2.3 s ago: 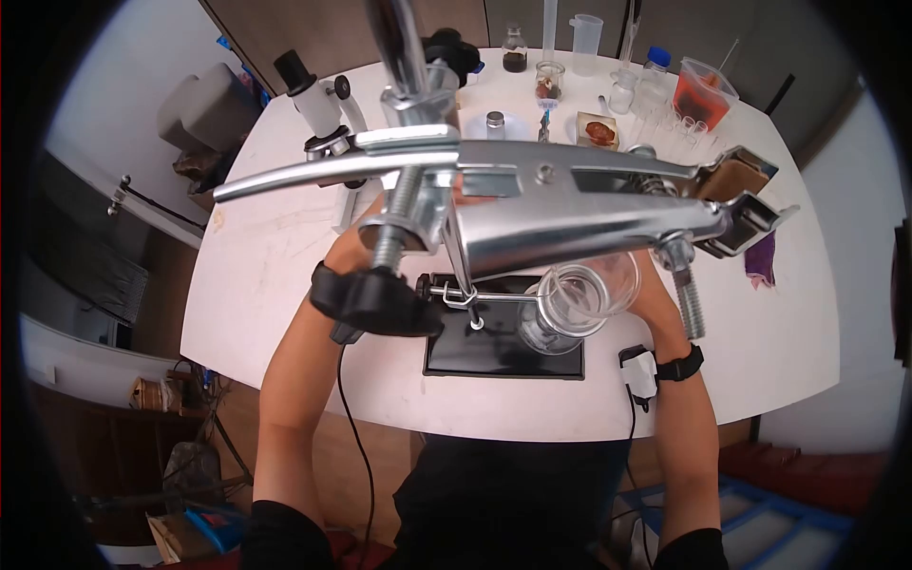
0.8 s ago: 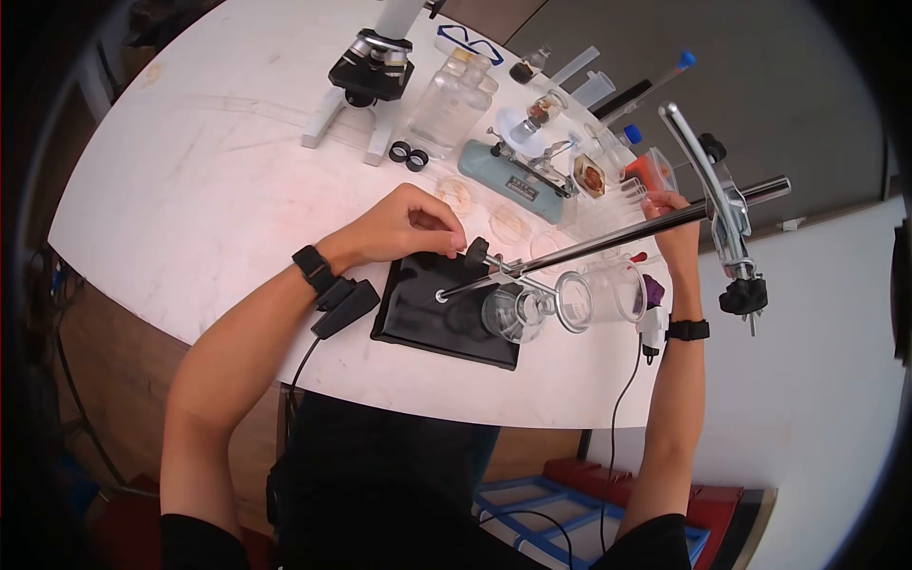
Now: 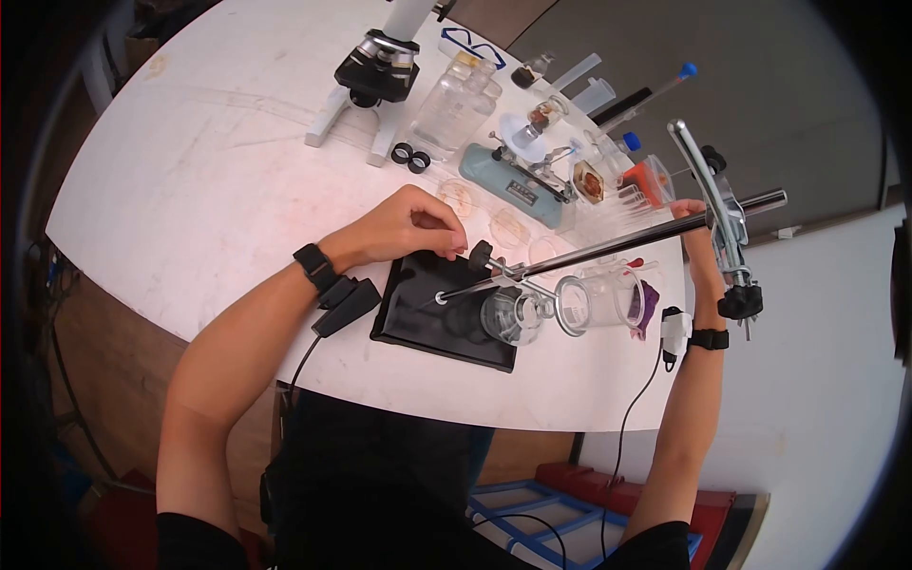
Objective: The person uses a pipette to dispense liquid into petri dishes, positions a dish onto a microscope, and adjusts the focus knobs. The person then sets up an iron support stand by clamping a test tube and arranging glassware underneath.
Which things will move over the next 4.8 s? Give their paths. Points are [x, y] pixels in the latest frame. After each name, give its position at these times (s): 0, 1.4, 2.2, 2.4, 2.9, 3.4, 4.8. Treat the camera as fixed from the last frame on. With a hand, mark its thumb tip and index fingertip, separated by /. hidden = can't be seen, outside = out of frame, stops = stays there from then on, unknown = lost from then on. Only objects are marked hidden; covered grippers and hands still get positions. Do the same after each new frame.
clear glass test tube: hidden [819, 274] [773, 287] [752, 294] [731, 300] [760, 298] [819, 322]
left hand: [457, 243]/[460, 247] [461, 245]/[469, 252] [461, 243]/[471, 251] [475, 238]/[475, 247] outside/[590, 39] [874, 254]/[868, 236] [868, 323]/[862, 310]
right hand: [674, 209]/[675, 207] [893, 263]/[882, 231] [850, 261]/[836, 244] [831, 273]/[822, 256] [806, 283]/[804, 268] [800, 278]/[798, 266] [846, 287]/[844, 269]

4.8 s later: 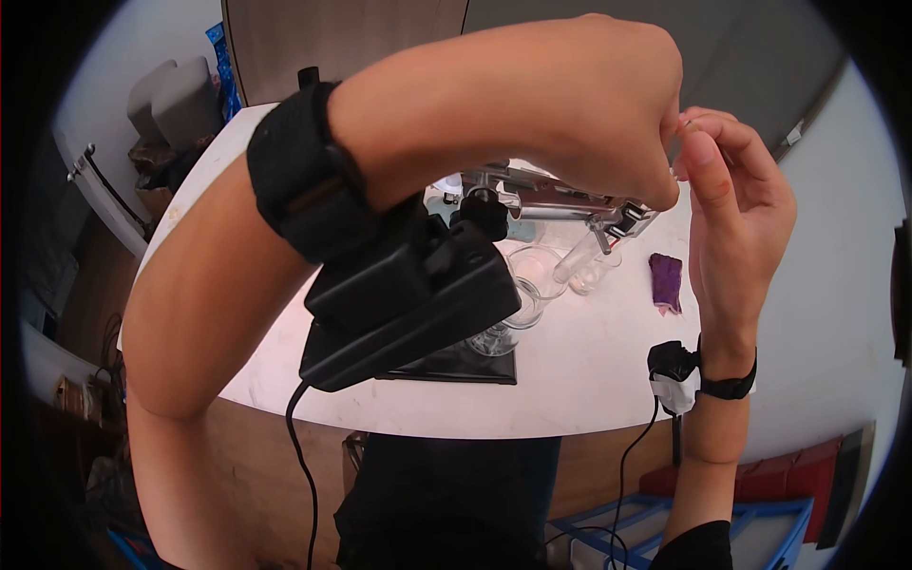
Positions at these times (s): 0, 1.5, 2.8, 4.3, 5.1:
metal clamp wing nut: [600, 232] [620, 209] [622, 204] [619, 215] [630, 220]
left hand: [698, 170]/[641, 166] [557, 198]/[558, 169] [541, 197]/[576, 176] [569, 172]/[573, 169] [563, 171]/[565, 147]
right hand: [690, 147]/[687, 127] [626, 260]/[576, 218] [638, 247]/[592, 234] [548, 226]/[581, 226] [617, 253]/[579, 243]

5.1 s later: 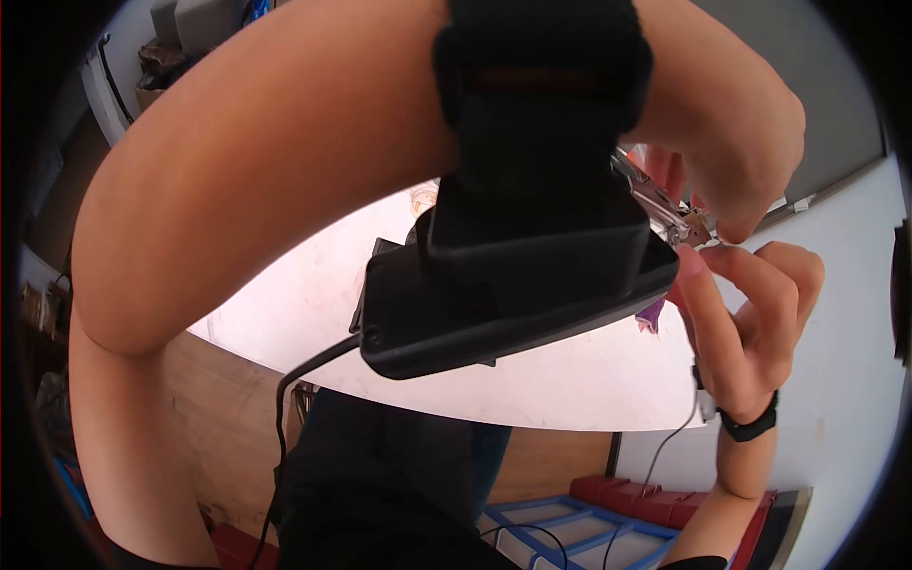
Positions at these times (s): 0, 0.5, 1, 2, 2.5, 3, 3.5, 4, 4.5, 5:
metal clamp wing nut: [687, 241] hidden hidden hidden hidden hidden hidden hidden [725, 213] [731, 214]
left hand: [709, 186]/[710, 164] [714, 206]/[696, 186] [697, 196]/[681, 184] [683, 177]/[685, 167] [692, 198]/[684, 189] [703, 194]/[686, 184] [680, 242]/[675, 199] [716, 183]/[707, 161] [722, 218]/[712, 177] [720, 187]/[703, 152]
right hand: [679, 269]/[677, 252] [701, 305]/[694, 281] [690, 315]/[667, 292] [688, 291]/[675, 282] [680, 271]/[655, 277] [687, 297]/[674, 302] [678, 311]/[672, 297] [689, 234]/[714, 227] [699, 223]/[721, 221] [697, 212]/[714, 234]

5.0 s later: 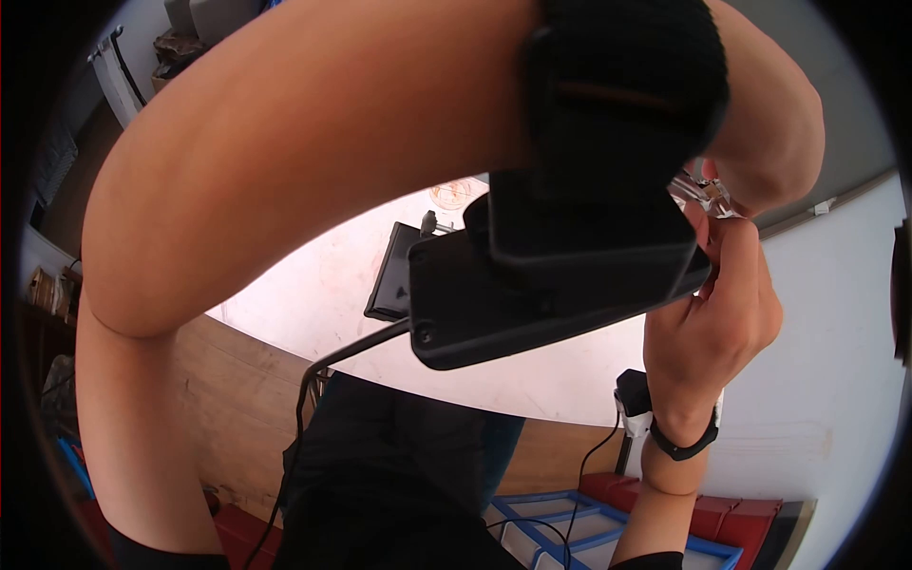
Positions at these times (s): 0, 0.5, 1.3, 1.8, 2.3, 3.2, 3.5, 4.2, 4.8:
left hand: [705, 185]/[691, 148] [709, 186]/[701, 158] [733, 216]/[731, 193] unknown
right hand: [683, 210]/[699, 233] [700, 196]/[688, 250] [719, 196]/[674, 235] [681, 233]/[706, 189] [707, 228]/[716, 191] [681, 226]/[698, 204] [667, 224]/[691, 200] [690, 206]/[733, 191] [659, 218]/[698, 184]

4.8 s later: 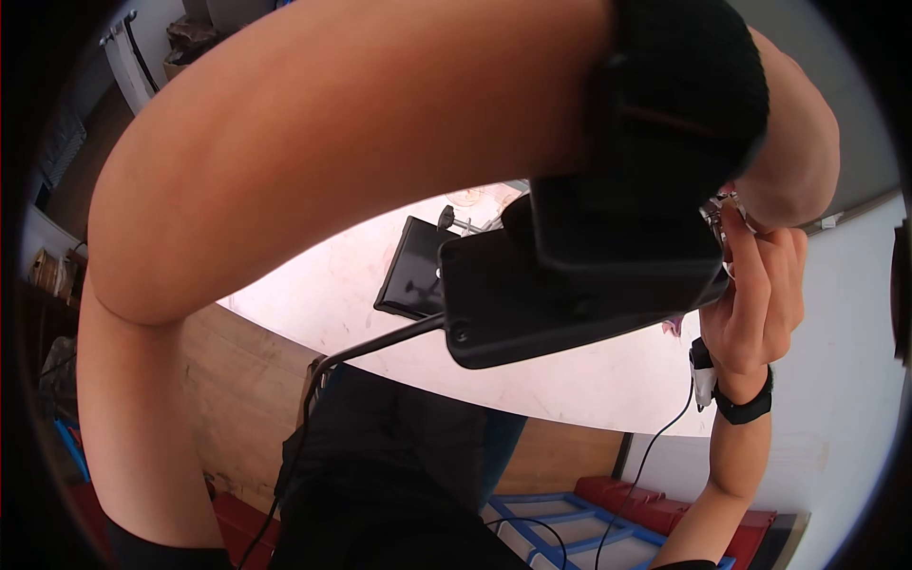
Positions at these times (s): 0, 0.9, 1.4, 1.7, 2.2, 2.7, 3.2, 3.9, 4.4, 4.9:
left hand: [771, 222]/[752, 215] [781, 220]/[767, 202] [797, 216]/[783, 195] [811, 212]/[798, 195] [794, 221]/[780, 195] [777, 206]/[772, 181] [779, 206]/[776, 181] [823, 204]/[802, 173] [836, 144]/[823, 108] [694, 46]/[695, 19]
right hand: [693, 226]/[736, 196] [757, 262]/[795, 238] [670, 283]/[728, 214] [646, 280]/[696, 210] [640, 273]/[683, 217] [643, 275]/[681, 217] [644, 274]/[683, 216] [626, 280]/[668, 213] [656, 283]/[697, 209] [653, 294]/[695, 222]

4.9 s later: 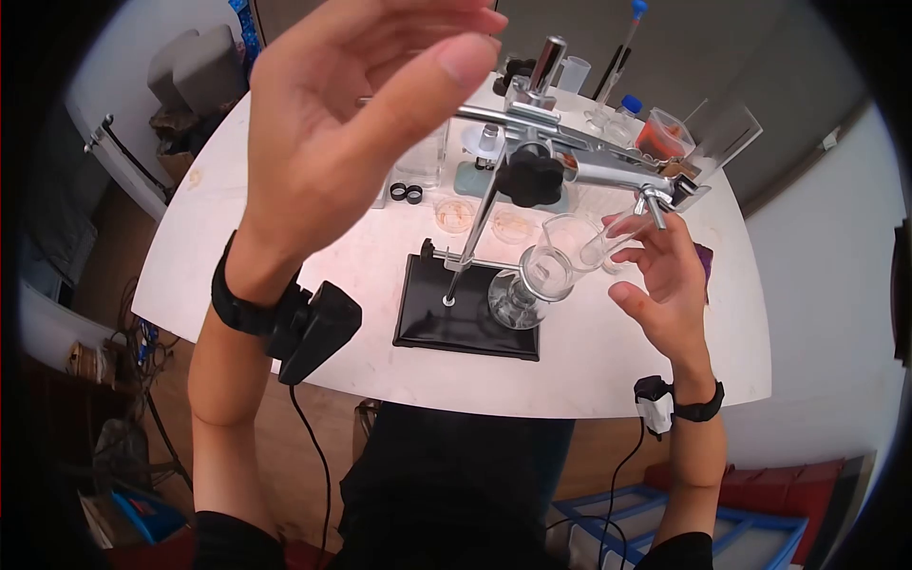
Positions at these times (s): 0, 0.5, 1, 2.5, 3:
left hand: [445, 54]/[482, 4] [489, 192]/[415, 20] [368, 141]/[315, 34] [512, 219]/[502, 202] [538, 247]/[556, 218]
right hand: [610, 292]/[645, 200] [615, 273]/[644, 208] [618, 236]/[663, 260] [591, 231]/[595, 221] [608, 255]/[593, 235]

